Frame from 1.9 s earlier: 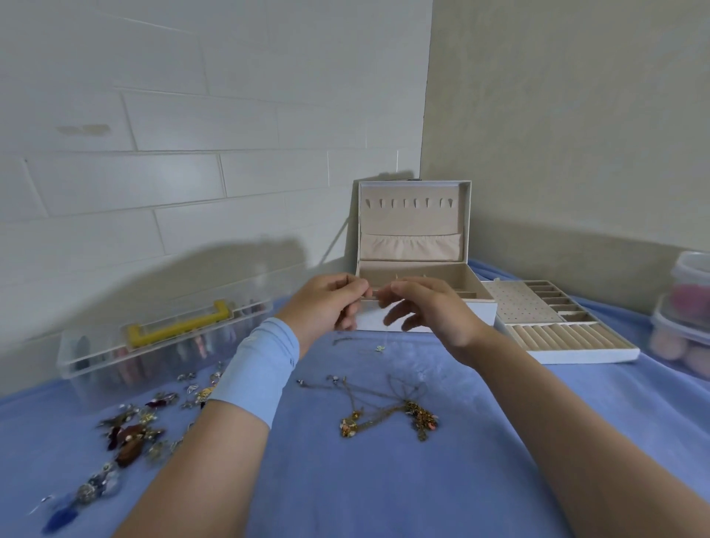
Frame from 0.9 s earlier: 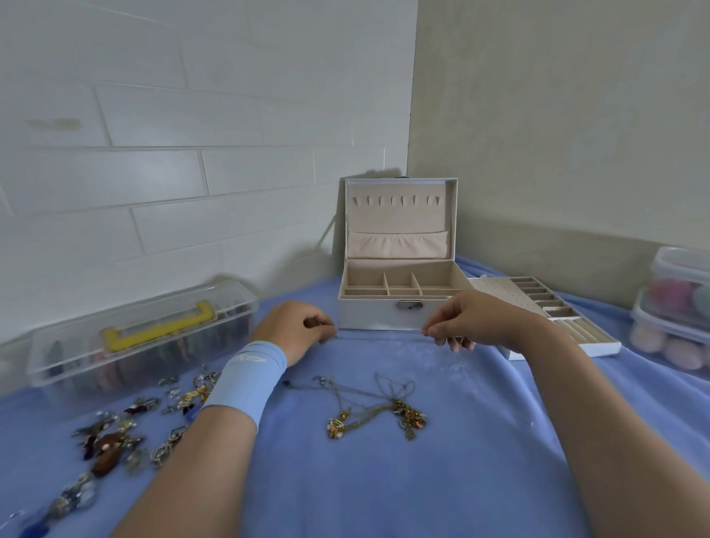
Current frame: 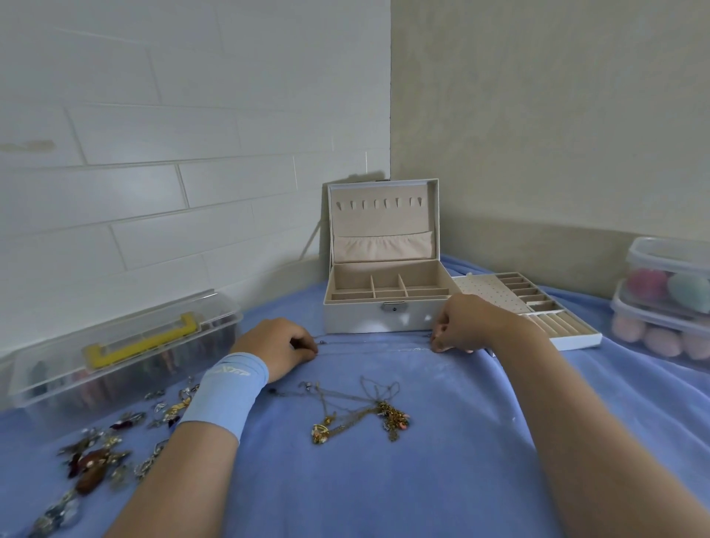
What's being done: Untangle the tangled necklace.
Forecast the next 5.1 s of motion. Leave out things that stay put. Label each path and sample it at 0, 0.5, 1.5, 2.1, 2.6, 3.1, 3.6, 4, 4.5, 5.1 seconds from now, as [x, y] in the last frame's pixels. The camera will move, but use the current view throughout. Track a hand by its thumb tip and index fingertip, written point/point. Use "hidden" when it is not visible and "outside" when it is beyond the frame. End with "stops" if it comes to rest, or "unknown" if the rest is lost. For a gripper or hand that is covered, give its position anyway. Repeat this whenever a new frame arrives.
thin silver chain necklace: [375, 351] hidden hidden [314, 366] stops
tangled bunch of gold necklaces: [359, 416] [359, 416] [358, 416] [356, 417] [352, 416] [345, 416] [343, 416] [347, 420] [350, 410] [345, 406]
left hand: [313, 351]/[318, 354] [305, 368]/[314, 367] [294, 346]/[300, 351] [290, 316]/[289, 319] [291, 332]/[288, 331] [251, 377]/[265, 391] [282, 371]/[273, 377] [350, 397]/[347, 392] [363, 377]/[366, 381] [325, 364]/[330, 367]
right hand: [442, 344]/[447, 347] [329, 378]/[331, 382] [312, 364]/[316, 372] [325, 335]/[335, 346] [347, 312]/[342, 327] [323, 341]/[325, 358] [309, 349]/[306, 352] [353, 409]/[351, 401] [376, 366]/[375, 375] [360, 368]/[352, 359]

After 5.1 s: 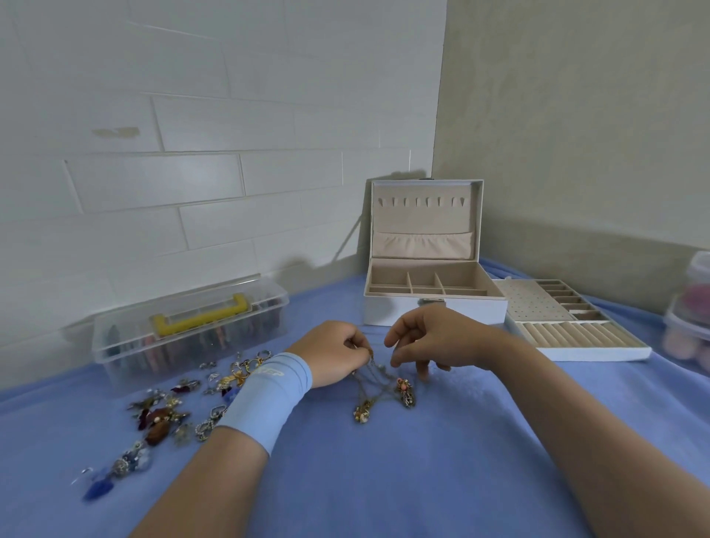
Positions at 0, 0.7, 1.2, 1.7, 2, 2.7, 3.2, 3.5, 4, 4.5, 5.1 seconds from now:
tangled bunch of gold necklaces: [384, 394] [380, 416] [379, 415] [379, 414] [378, 411] [374, 413] [370, 410] stops
left hand: [367, 352]/[371, 355] [334, 435]/[334, 438] [385, 381]/[387, 377] [369, 368]/[370, 371] [349, 349]/[354, 355] [394, 388]/[384, 385] [372, 375]/[375, 372] [398, 384]/[394, 381] [390, 386]/[395, 380] [384, 379]/[389, 381] [370, 391]/[383, 390]
right hand: [401, 359]/[392, 350] [419, 421]/[421, 416] [402, 379]/[402, 376] [431, 348]/[432, 354] [431, 347]/[422, 350] [407, 378]/[402, 376] [410, 366]/[404, 366] [409, 406]/[404, 391] [432, 382]/[430, 374] [425, 359]/[421, 355] [446, 406]/[433, 406]

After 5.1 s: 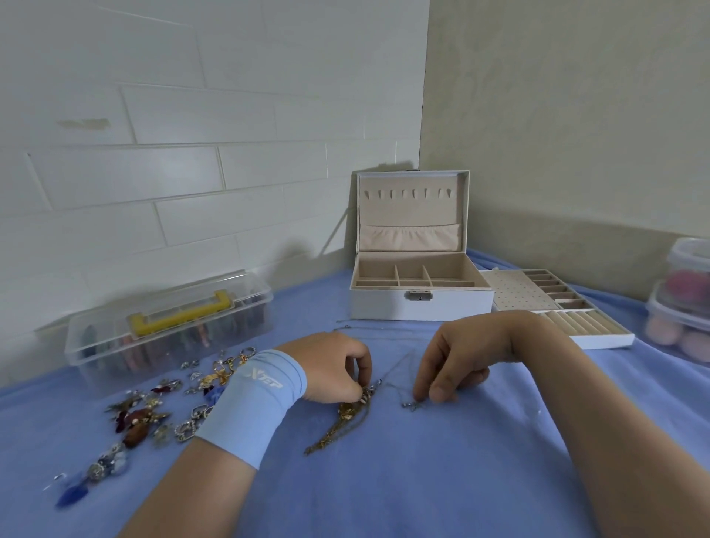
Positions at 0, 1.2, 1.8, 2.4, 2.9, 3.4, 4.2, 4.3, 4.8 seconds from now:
left hand: [355, 386]/[368, 384] [381, 384]/[382, 387] [376, 379]/[380, 384] [319, 368]/[320, 368] [308, 327]/[312, 338] [295, 320]/[300, 321] [298, 303]/[310, 311] [294, 297]/[306, 303] [310, 340]/[329, 330]
right hand: [431, 398]/[419, 399] [406, 377]/[411, 373] [399, 356]/[392, 357] [380, 348]/[374, 354] [334, 331]/[335, 343] [345, 308]/[347, 318] [338, 360]/[351, 360] [341, 358]/[354, 358] [359, 343]/[371, 349]

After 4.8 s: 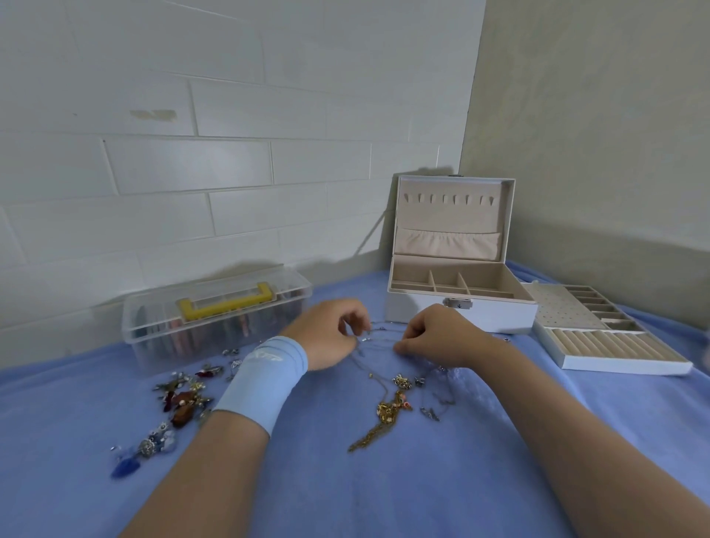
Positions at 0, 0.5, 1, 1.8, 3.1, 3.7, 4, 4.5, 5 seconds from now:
left hand: [349, 338]/[369, 331] [345, 358]/[343, 368] [337, 319]/[346, 326] [386, 363]/[390, 362] [342, 317]/[327, 330] [359, 344]/[368, 346] [366, 350]/[368, 352] [350, 318]/[357, 326] [344, 311]/[350, 316]
right hand: [396, 346]/[407, 353] [394, 384]/[389, 378] [406, 358]/[394, 356] [395, 371]/[397, 367] [390, 347]/[383, 354] [376, 356]/[381, 360] [390, 360]/[392, 362] [385, 345]/[373, 350] [370, 335]/[375, 344]

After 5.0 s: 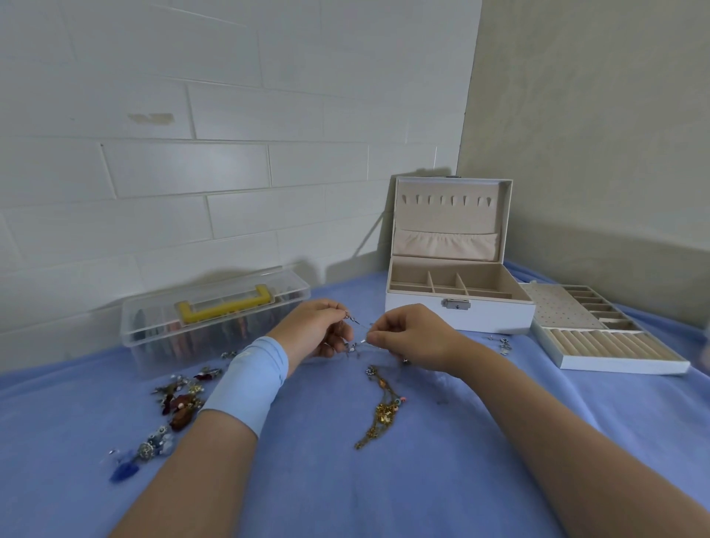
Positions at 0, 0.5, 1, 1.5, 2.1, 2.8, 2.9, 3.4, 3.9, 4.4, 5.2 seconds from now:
thin silver chain necklace: [359, 331] [365, 327] [358, 314] [360, 325] [462, 356] [502, 389] [505, 389] [492, 375] [486, 371] [486, 375] [470, 362]
left hand: [342, 313]/[348, 317] [339, 328]/[334, 341] [328, 331]/[322, 349] [322, 313]/[334, 328] [394, 365]/[396, 354] [483, 372]/[484, 371] [497, 380]/[496, 375] [470, 343]/[471, 351] [472, 368]/[454, 369] [465, 349]/[471, 357] [448, 335]/[450, 349]
right hand: [369, 336]/[373, 346] [398, 289]/[388, 314] [399, 278]/[381, 315] [402, 289]/[380, 304] [463, 290]/[454, 309] [527, 372]/[515, 379] [529, 390]/[514, 389] [497, 342]/[497, 350] [501, 338]/[505, 347] [506, 361]/[508, 363] [480, 356]/[469, 356]

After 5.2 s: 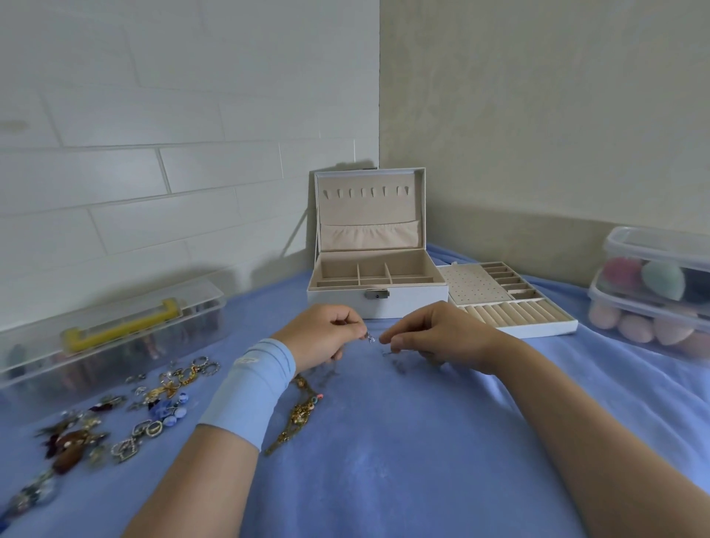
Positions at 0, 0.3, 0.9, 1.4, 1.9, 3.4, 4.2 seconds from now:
thin silver chain necklace: [384, 349] [376, 348] [397, 342] [383, 310] [350, 277] [336, 323] [346, 349]
left hand: [361, 326]/[362, 340] [352, 322]/[355, 334] [352, 328]/[367, 332] [367, 324]/[375, 332] [353, 294]/[362, 295] [289, 296]/[295, 309] [295, 342]/[298, 343]
right hand: [393, 342]/[383, 344] [390, 326]/[390, 342] [405, 300]/[401, 314] [394, 287]/[390, 305] [357, 256]/[342, 247] [387, 314]/[386, 328] [405, 346]/[410, 349]

